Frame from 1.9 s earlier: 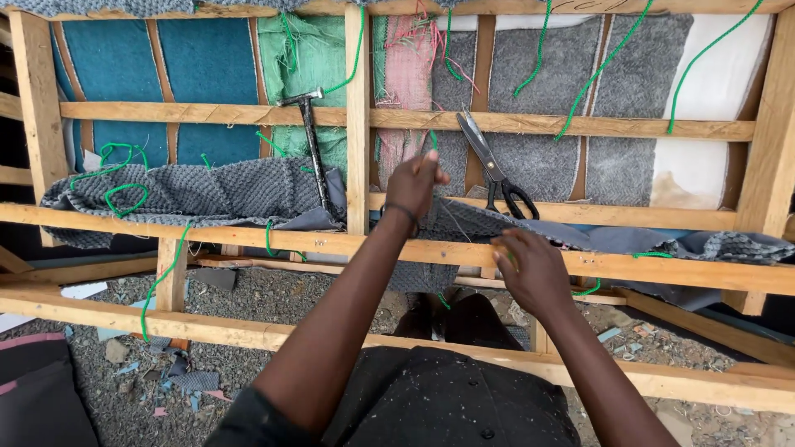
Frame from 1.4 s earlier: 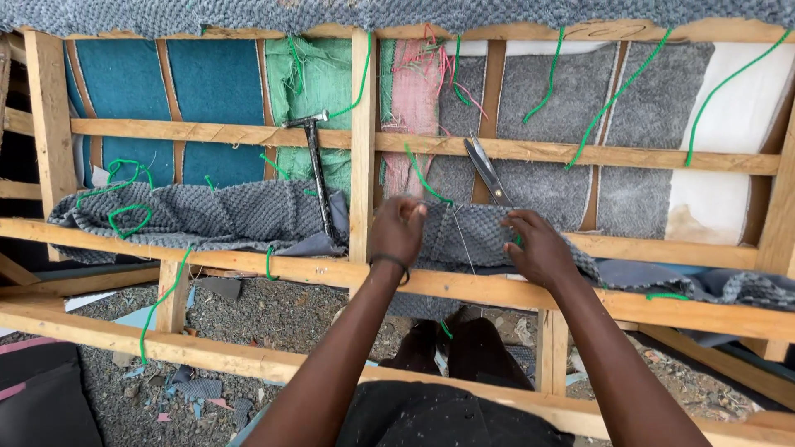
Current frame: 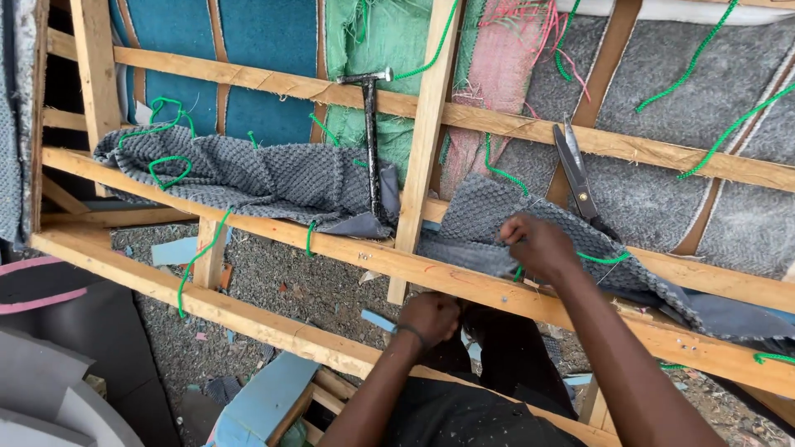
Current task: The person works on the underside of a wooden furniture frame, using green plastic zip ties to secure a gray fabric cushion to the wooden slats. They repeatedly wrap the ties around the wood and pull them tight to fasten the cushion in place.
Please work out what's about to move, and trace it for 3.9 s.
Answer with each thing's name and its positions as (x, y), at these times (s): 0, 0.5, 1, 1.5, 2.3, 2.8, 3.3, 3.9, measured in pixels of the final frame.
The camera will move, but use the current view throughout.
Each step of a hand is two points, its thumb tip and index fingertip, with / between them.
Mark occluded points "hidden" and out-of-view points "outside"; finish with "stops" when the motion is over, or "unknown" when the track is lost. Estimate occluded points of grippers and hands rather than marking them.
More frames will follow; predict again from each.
gray textured upholstery fabric: (590, 258) (611, 264) (590, 260) (603, 289) (550, 268) (597, 277) (553, 246) (589, 265)
green tie cord: (518, 271) (509, 233) (493, 250) (512, 336) (533, 257) (502, 219) (522, 227) (522, 227)
left hand: (458, 312)/(461, 320) (500, 238)/(507, 229) (499, 256)/(491, 250) (484, 278)/(498, 268) (490, 260)/(486, 269) (494, 235)/(498, 234) (493, 246)/(485, 253) (497, 256)/(486, 262)
right hand: (515, 250)/(504, 235) (524, 236)/(525, 222) (507, 225)/(493, 240) (514, 390)/(565, 440) (590, 225)/(542, 213) (508, 249)/(501, 251) (509, 245)/(517, 270) (505, 274)/(508, 277)

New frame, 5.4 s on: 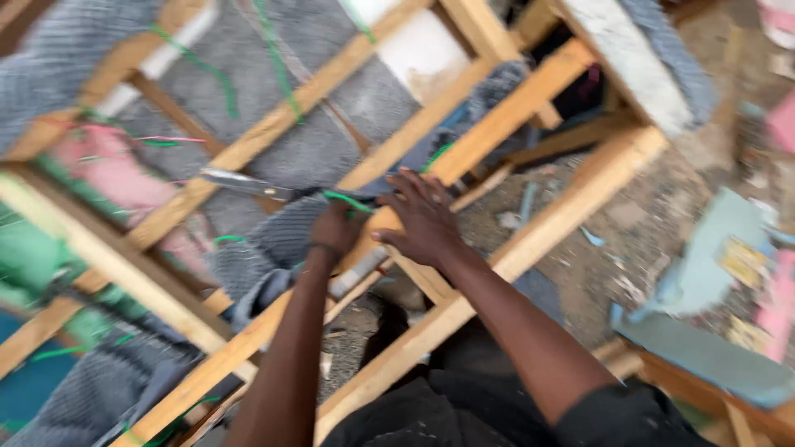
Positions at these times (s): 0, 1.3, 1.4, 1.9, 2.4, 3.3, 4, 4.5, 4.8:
gray textured upholstery fabric: (311, 223) (374, 177) (379, 177) (384, 170) (380, 172) (363, 184) stops
green tie cord: (348, 200) (328, 175) (326, 176) (328, 178) (336, 193) stops
left hand: (362, 215)/(354, 215) (342, 171)/(352, 186) (340, 171)/(350, 186) (357, 164)/(362, 191) (405, 174)/(389, 192) (401, 139)/(404, 161) (394, 139)/(398, 163) stops
right hand: (373, 236)/(381, 203) (431, 129)/(419, 99) (428, 137)/(420, 111) (420, 131)/(398, 116) (421, 96)/(411, 95) (423, 173)/(416, 174) (463, 138)/(458, 140) (492, 116)/(482, 103) (493, 92)/(475, 93)

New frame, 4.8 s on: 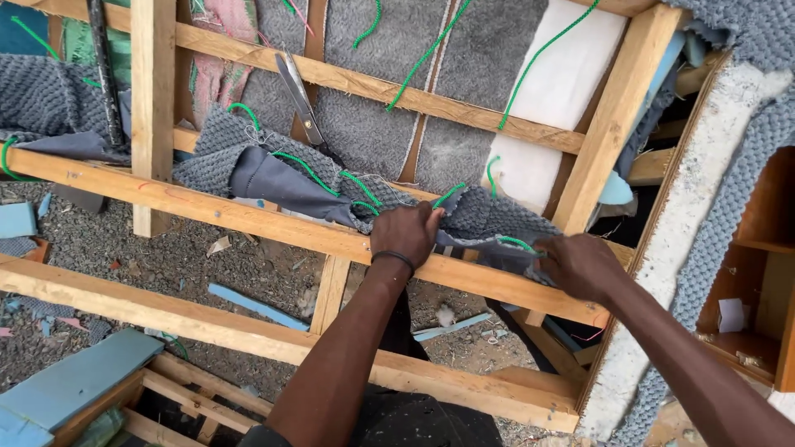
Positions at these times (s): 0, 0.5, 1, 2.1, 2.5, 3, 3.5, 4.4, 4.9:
gray textured upholstery fabric: (388, 199) (401, 211) (397, 209) (396, 201) (397, 205) (411, 213) (403, 207) (411, 212) (413, 215)
left hand: (442, 213)/(425, 222) (523, 256)/(517, 256) (519, 250)/(515, 253) (532, 249)/(513, 258) (507, 259)/(515, 246) (521, 257)/(520, 254) (463, 235)/(469, 225) (487, 262)/(477, 259) (390, 232)/(390, 205)
right hand: (540, 264)/(532, 247) (553, 259)/(581, 220) (539, 209)/(538, 202) (514, 269)/(516, 249) (547, 277)/(551, 278) (556, 261)/(557, 258) (584, 255)/(574, 262) (560, 252)/(581, 259) (472, 229)/(464, 214)

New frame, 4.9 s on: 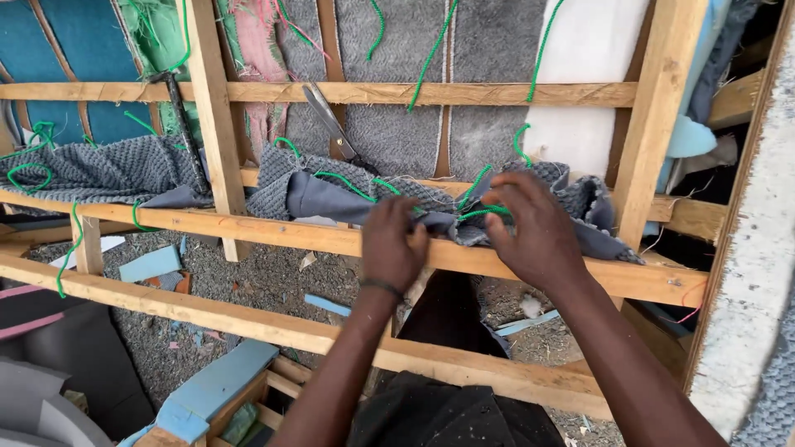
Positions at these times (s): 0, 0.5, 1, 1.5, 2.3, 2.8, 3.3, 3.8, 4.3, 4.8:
gray textured upholstery fabric: (435, 209) (433, 202) (426, 195) (418, 208) (379, 217) (412, 201) (394, 198) (407, 216) (414, 221) (426, 212)
green tie cord: (476, 185) (476, 185) (476, 185) (476, 185) (427, 281) (422, 251) (442, 190) (451, 224) (457, 225) (462, 225)
left hand: (419, 229)/(415, 202) (440, 212)/(436, 212) (433, 218)/(429, 227) (425, 259)/(427, 255) (438, 326)/(428, 345) (429, 294)/(419, 295) (427, 225)/(423, 201) (441, 224)/(450, 204) (460, 228)/(456, 267) (450, 262)/(454, 228)
right hand: (493, 213)/(482, 198) (465, 214)/(455, 212) (462, 203)/(459, 210) (448, 208)/(441, 247) (444, 332)/(448, 384) (437, 172)/(447, 198) (432, 214)/(433, 181) (444, 242)/(447, 257) (468, 246)/(468, 272) (462, 222)/(464, 242)

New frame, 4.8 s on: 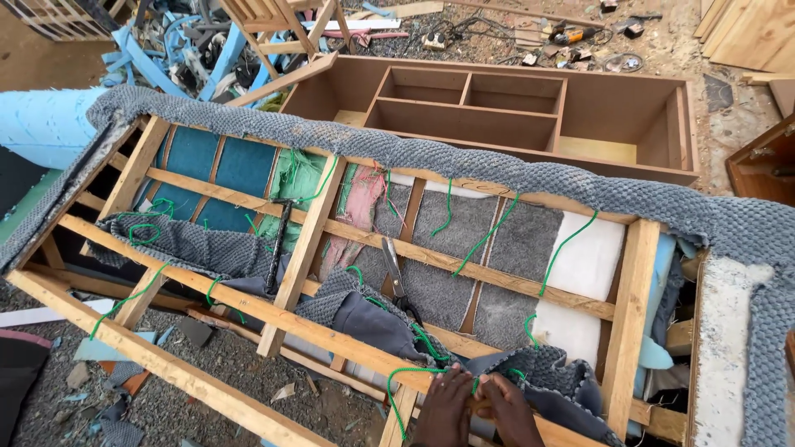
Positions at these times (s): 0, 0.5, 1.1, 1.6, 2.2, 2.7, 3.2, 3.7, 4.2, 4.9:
green tie cord: (475, 385) (474, 387) (473, 389) hidden hidden (474, 385) (467, 419) (467, 432) (499, 370) (461, 368)
left hand: (467, 409)/(476, 378) (470, 407)/(475, 376) (469, 403)/(477, 378) (471, 404)/(477, 376) (472, 416)/(477, 376) (473, 416)/(477, 381) (479, 431)/(469, 423) outside (488, 382)/(469, 402) (447, 372)/(433, 401)
right hand: (482, 375)/(480, 396) (479, 379)/(484, 398) (477, 378)/(486, 398) (478, 379)/(479, 396) (478, 376)/(487, 397) (483, 376)/(482, 398) (481, 403)/(484, 426) (493, 438)/outside (519, 375)/(512, 401) (443, 397)/(435, 379)

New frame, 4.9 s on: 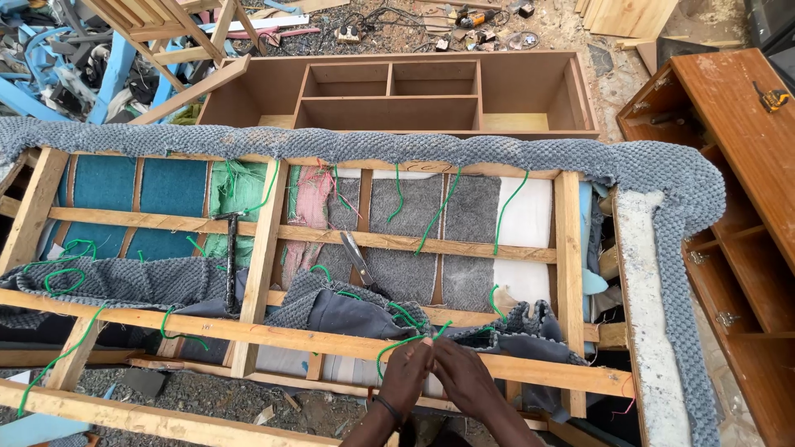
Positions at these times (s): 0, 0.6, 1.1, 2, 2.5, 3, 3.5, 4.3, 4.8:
green tie cord: (441, 332) (429, 351) (433, 354) (429, 327) (428, 326) (442, 327) (445, 339) (435, 370) (450, 355)
green tie cord: (492, 299) (492, 299) (492, 299) (492, 299) (489, 322) (501, 324) (529, 391) (534, 372) (541, 407)
left hand: (429, 338)/(422, 368) (414, 355)/(410, 387) (417, 359)/(411, 389) (432, 337)/(441, 356) (433, 335)/(444, 356) (447, 339)/(454, 363) (446, 352)/(430, 372) (432, 386)/(415, 415) (453, 366)/(429, 391)
right hand: (430, 362)/(418, 349) (422, 378)/(434, 392) (429, 383)/(429, 388) (515, 289)/(514, 288) (506, 324)/(497, 308) (511, 331)/(502, 348) (531, 391)/(540, 416) (536, 364)/(526, 383) (534, 415)/(545, 445)

